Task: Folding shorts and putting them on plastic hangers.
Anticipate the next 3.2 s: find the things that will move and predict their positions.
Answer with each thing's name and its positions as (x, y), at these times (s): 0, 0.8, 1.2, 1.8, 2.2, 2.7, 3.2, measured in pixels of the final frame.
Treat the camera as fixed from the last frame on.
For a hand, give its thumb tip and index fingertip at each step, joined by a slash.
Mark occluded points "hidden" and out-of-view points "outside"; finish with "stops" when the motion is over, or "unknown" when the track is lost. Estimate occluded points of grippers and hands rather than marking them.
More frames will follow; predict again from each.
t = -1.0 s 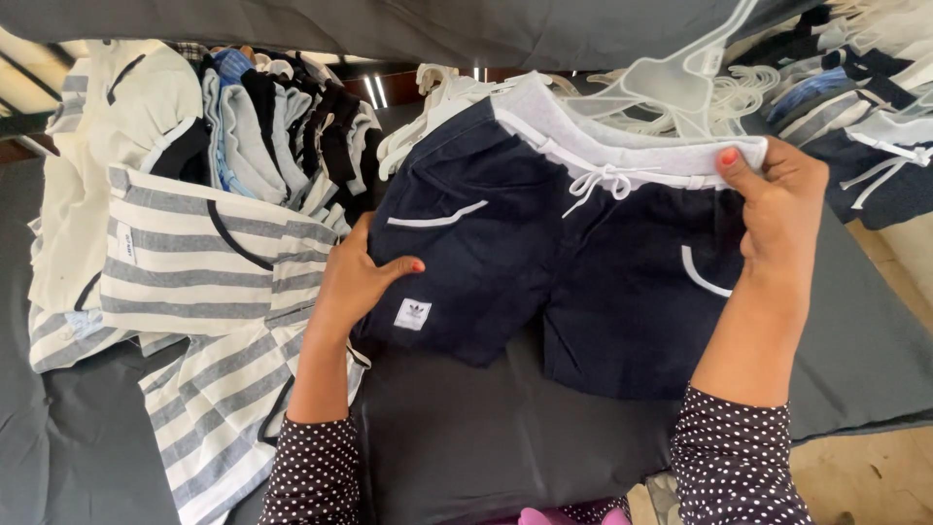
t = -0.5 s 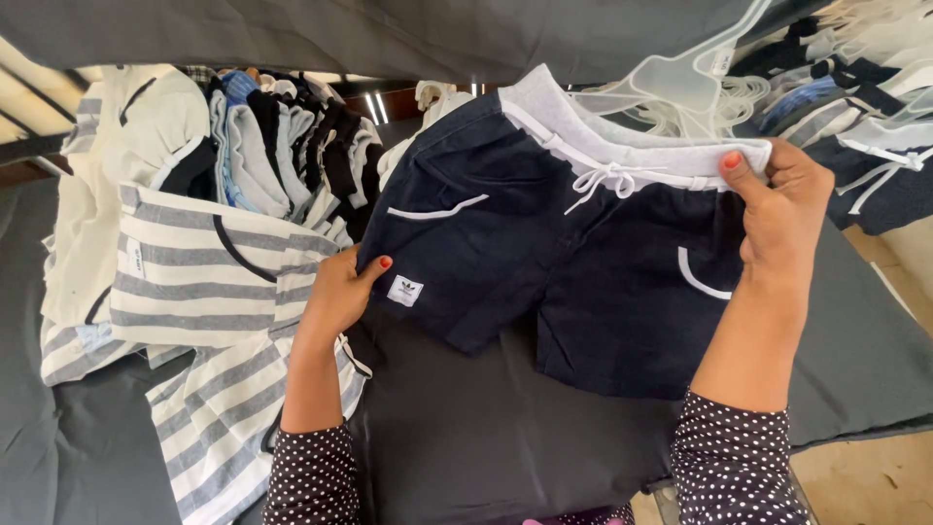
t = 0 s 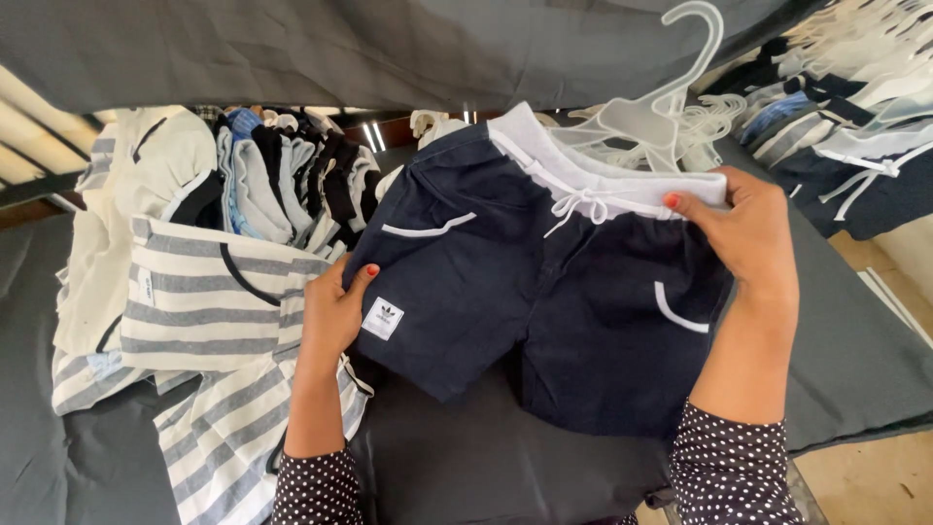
navy shorts on a clear plastic hanger: (550, 267) (614, 265) (779, 158) outside (878, 279) (880, 251) (893, 246)
left hand: (374, 265)/(375, 267) (425, 293)/(416, 299) (515, 307)/(526, 281) (573, 309)/(586, 318) (609, 316)/(617, 328) (601, 311)/(611, 323) (595, 310)/(606, 322)
right hand: (669, 198)/(690, 196) (759, 193)/(780, 170) outside outside (916, 237)/(923, 235) outside outside

